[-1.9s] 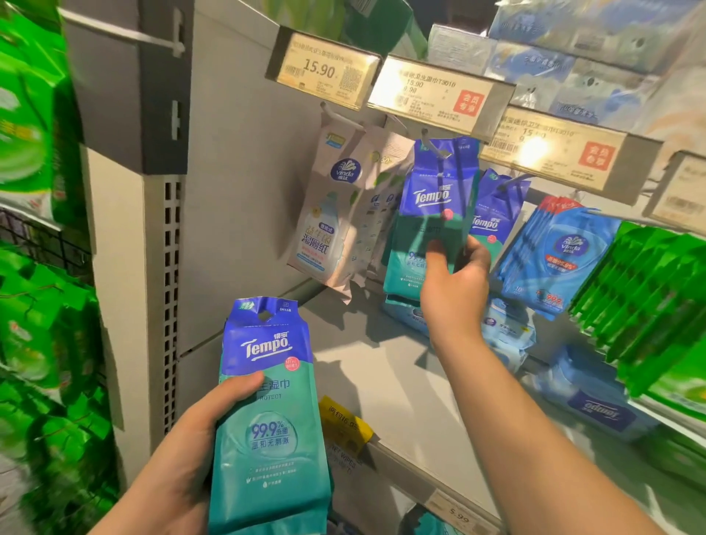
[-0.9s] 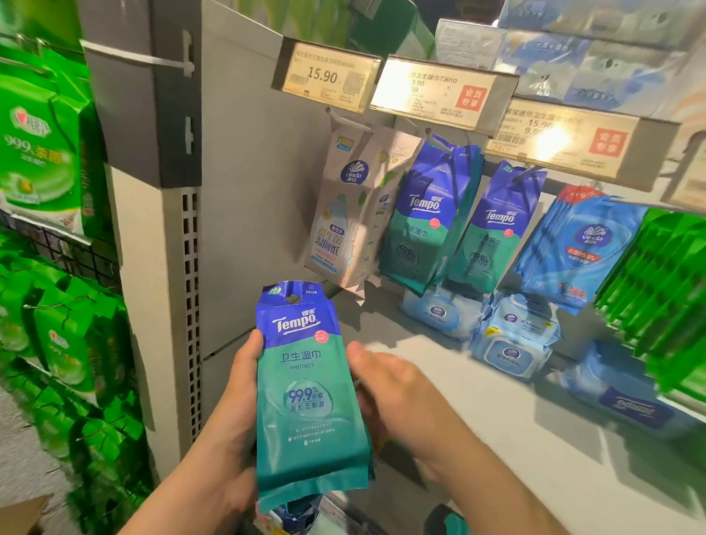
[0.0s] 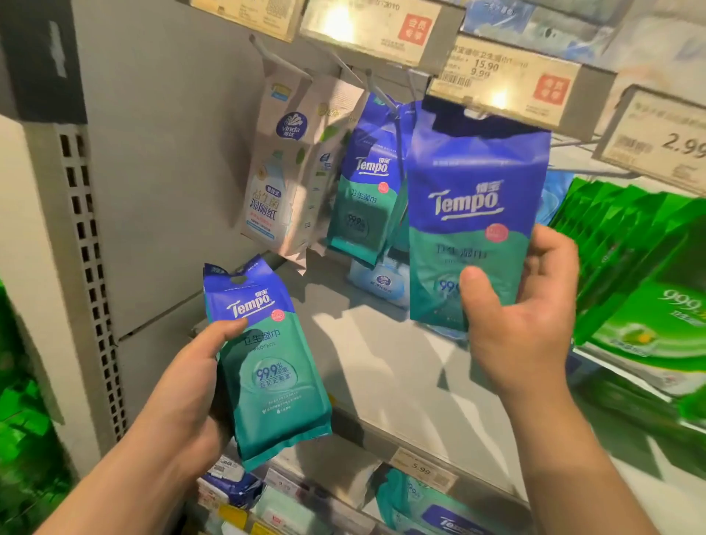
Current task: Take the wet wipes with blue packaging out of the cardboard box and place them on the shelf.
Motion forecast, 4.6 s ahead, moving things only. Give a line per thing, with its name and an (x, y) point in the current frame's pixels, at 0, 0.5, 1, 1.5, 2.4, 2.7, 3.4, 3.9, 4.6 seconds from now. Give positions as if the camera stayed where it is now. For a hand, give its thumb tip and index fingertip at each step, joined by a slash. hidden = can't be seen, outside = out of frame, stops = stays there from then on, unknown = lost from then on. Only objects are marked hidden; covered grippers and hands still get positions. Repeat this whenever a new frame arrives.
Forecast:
purple and teal Tempo wipes pack: (471, 221) (461, 220) (445, 209) (440, 204) (468, 173) hidden hidden hidden hidden
purple and teal Tempo wipes pack: (266, 362) (263, 367) (269, 366) (268, 363) (411, 281) (471, 233) (458, 228) (450, 208) (432, 216)
left hand: (254, 322)/(271, 328) (253, 327)/(270, 337) (259, 326)/(277, 334) (269, 337)/(271, 331) (392, 327)/(392, 291) (435, 316)/(441, 282) (423, 280)/(436, 277) (410, 245)/(413, 261) (377, 303)/(374, 301)
right hand: (466, 265)/(509, 232) (465, 244)/(485, 232) (442, 231)/(462, 224) (436, 243)/(454, 245) (420, 332)/(423, 321) (468, 305)/(482, 279) (458, 278)/(458, 269) (446, 233)/(444, 239) (425, 326)/(421, 333)

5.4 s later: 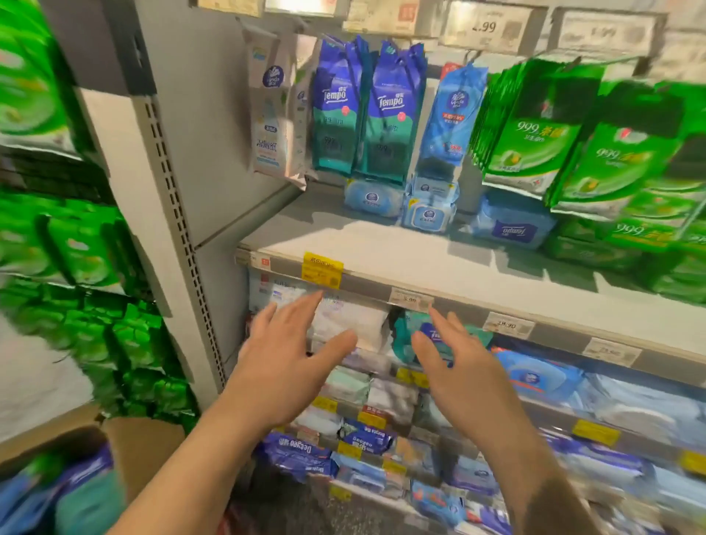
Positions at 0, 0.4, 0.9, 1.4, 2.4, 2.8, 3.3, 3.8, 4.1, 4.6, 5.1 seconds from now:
purple and teal Tempo wipes pack: hidden (79, 508) (79, 508) (79, 508) (71, 497) (71, 495) outside outside outside outside outside
left hand: (350, 334)/(321, 284) outside/(155, 473) outside outside outside outside outside outside outside outside outside
right hand: (416, 332)/(428, 302) (330, 461)/(347, 406) outside/(86, 500) outside/(4, 533) outside/(61, 514) outside/(74, 498) outside outside outside outside outside

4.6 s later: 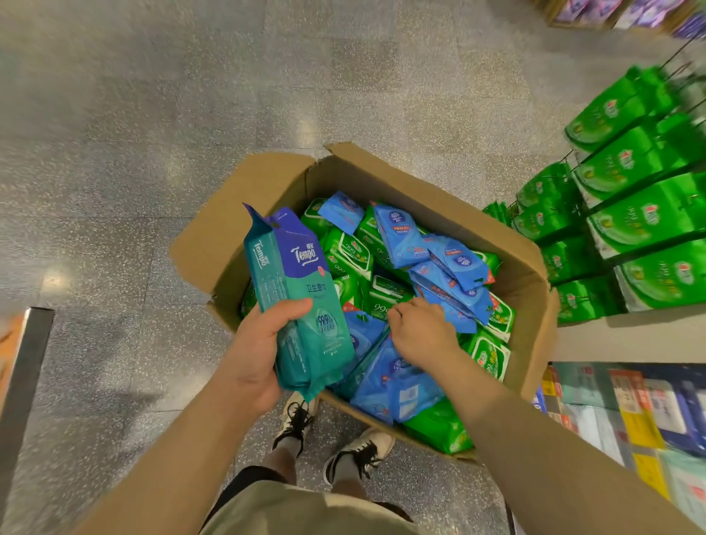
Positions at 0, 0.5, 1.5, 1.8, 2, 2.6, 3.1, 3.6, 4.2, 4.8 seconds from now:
purple and teal Tempo wipes pack: (300, 300) (300, 305) (354, 329) (410, 308) (472, 305) outside hidden hidden hidden hidden
Tempo mini wipes multipack with small packs pictured: (362, 370) (371, 356) (435, 352) (490, 365) (591, 382) hidden hidden hidden hidden hidden
left hand: (312, 308)/(316, 282) (312, 315)/(317, 285) (394, 362)/(422, 333) (457, 396)/(487, 357) (553, 407)/(572, 361) unknown
right hand: (395, 313)/(395, 318) (413, 328)/(415, 327) (432, 197)/(442, 222) (514, 196)/(524, 165) (618, 312)/(591, 310) outside unknown

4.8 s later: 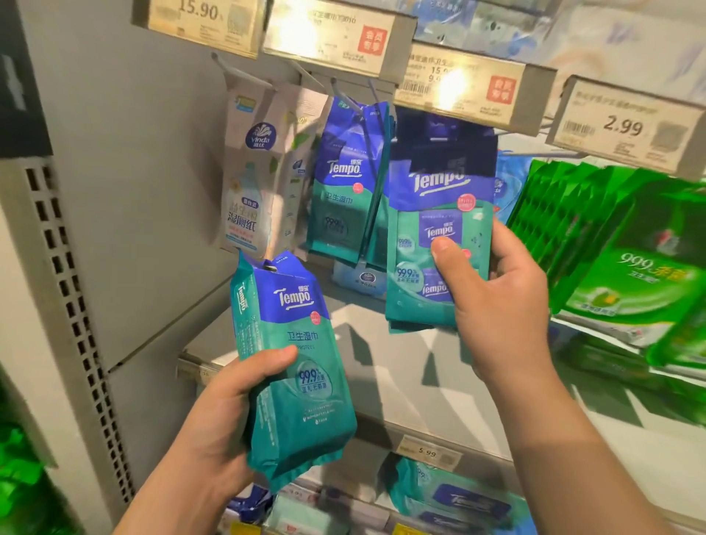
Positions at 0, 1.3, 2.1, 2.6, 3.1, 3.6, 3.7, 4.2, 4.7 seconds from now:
purple and teal Tempo wipes pack: (295, 366) (279, 383) (280, 383) (275, 389) (275, 393) (269, 405) stops
Tempo mini wipes multipack with small packs pictured: (439, 218) (428, 240) (440, 216) (440, 221) (450, 207) (440, 218) (441, 216) (432, 217) (425, 210)
left hand: (300, 389)/(325, 338) (283, 400)/(311, 351) (286, 376)/(311, 362) (287, 400)/(307, 361) (289, 391)/(302, 367) (288, 411)/(304, 370) (290, 409)/(304, 372) (281, 390)/(296, 371) (277, 416)/(301, 369)
right hand: (437, 243)/(448, 217) (426, 260)/(430, 244) (439, 234)/(438, 228) (436, 248)/(452, 216) (448, 220)/(450, 207) (439, 232)/(436, 224) (444, 228)/(441, 220) (432, 224)/(428, 228) (419, 230)/(427, 223)

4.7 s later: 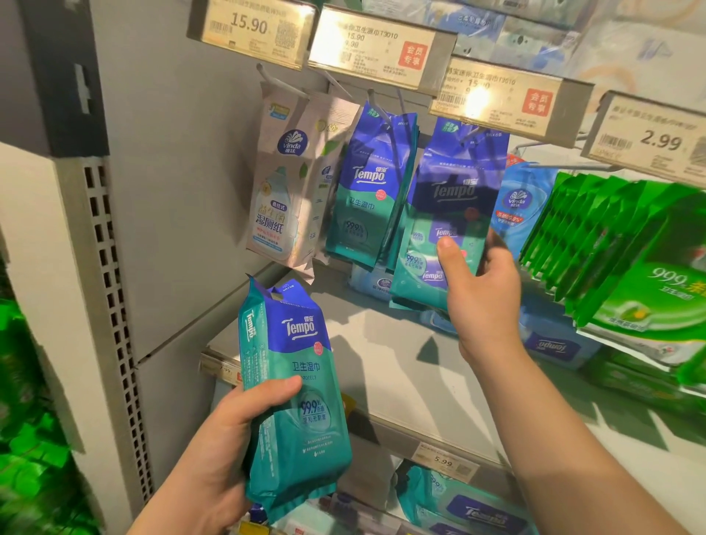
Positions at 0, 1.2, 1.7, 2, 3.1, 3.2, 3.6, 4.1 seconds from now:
purple and teal Tempo wipes pack: (296, 395) (330, 303) (367, 208) (385, 200) (369, 200) (368, 201) (359, 207) (359, 207)
Tempo mini wipes multipack with small packs pictured: (450, 218) (435, 223) stops
left hand: (307, 411)/(325, 369) (332, 336)/(364, 294) (353, 268)/(358, 240) (365, 255)/(378, 230) (339, 244)/(359, 254) (342, 246)/(360, 253) (336, 277)/(342, 283) (347, 348)/(351, 333)
right hand: (444, 238)/(452, 231) (348, 316)/(335, 323) (383, 248)/(382, 243) (399, 230)/(394, 233) (363, 217)/(366, 242) (361, 218)/(365, 242) (360, 280)/(368, 283) (434, 371)/(431, 373)

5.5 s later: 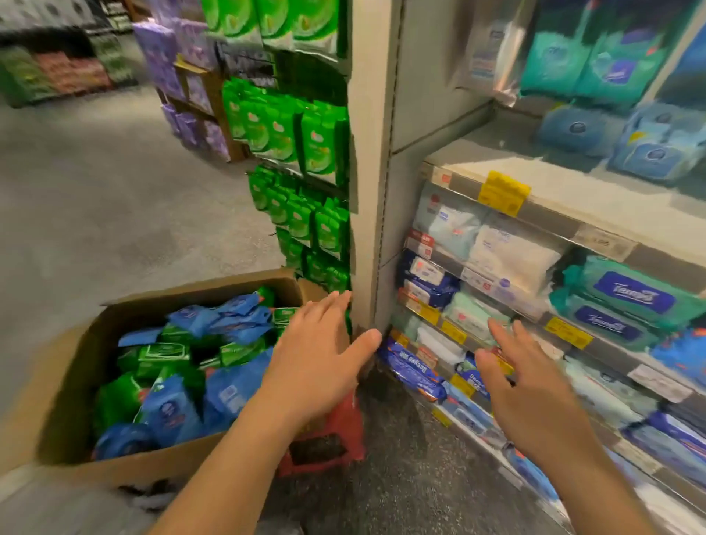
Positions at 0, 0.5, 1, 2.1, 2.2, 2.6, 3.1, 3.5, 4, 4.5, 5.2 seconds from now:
blue Vinda wipes pack: (171, 411) (171, 411) (171, 411) (161, 416) (161, 418) (147, 403) (148, 359) (125, 383) (109, 404) (126, 404) hidden
blue Vinda wipes pack: (125, 441) (125, 441) (125, 441) (127, 438) (124, 435) (121, 400) (119, 342) (99, 362) (77, 385) hidden hidden
blue Vinda wipes pack: hidden (211, 391) (211, 391) (211, 391) (211, 391) (211, 391) (211, 391) (211, 391) (214, 400) (143, 345) (99, 389)
blue wipes pack with barcode showing: (240, 388) (240, 388) (240, 388) (240, 388) (240, 388) (240, 388) (240, 388) (237, 381) (265, 360) hidden hidden
left hand: (377, 327)/(348, 285) (98, 336)/(106, 330) (55, 338)/(79, 343) (122, 443)/(116, 445) (125, 438)/(116, 443) (121, 409)/(112, 412) (141, 344)/(163, 346) (129, 370)/(134, 368) (107, 384)/(125, 387) (108, 371)/(136, 377) (91, 367)/(109, 371)
right hand: (479, 347)/(486, 314) (215, 325)/(256, 304) (165, 343)/(187, 314) (165, 408)/(178, 386) (165, 409)/(173, 389) (151, 408)/(146, 400) (154, 332)/(154, 324) (218, 376)/(227, 361) (220, 380)/(244, 372) (149, 346)/(138, 339) (126, 355)/(135, 342)

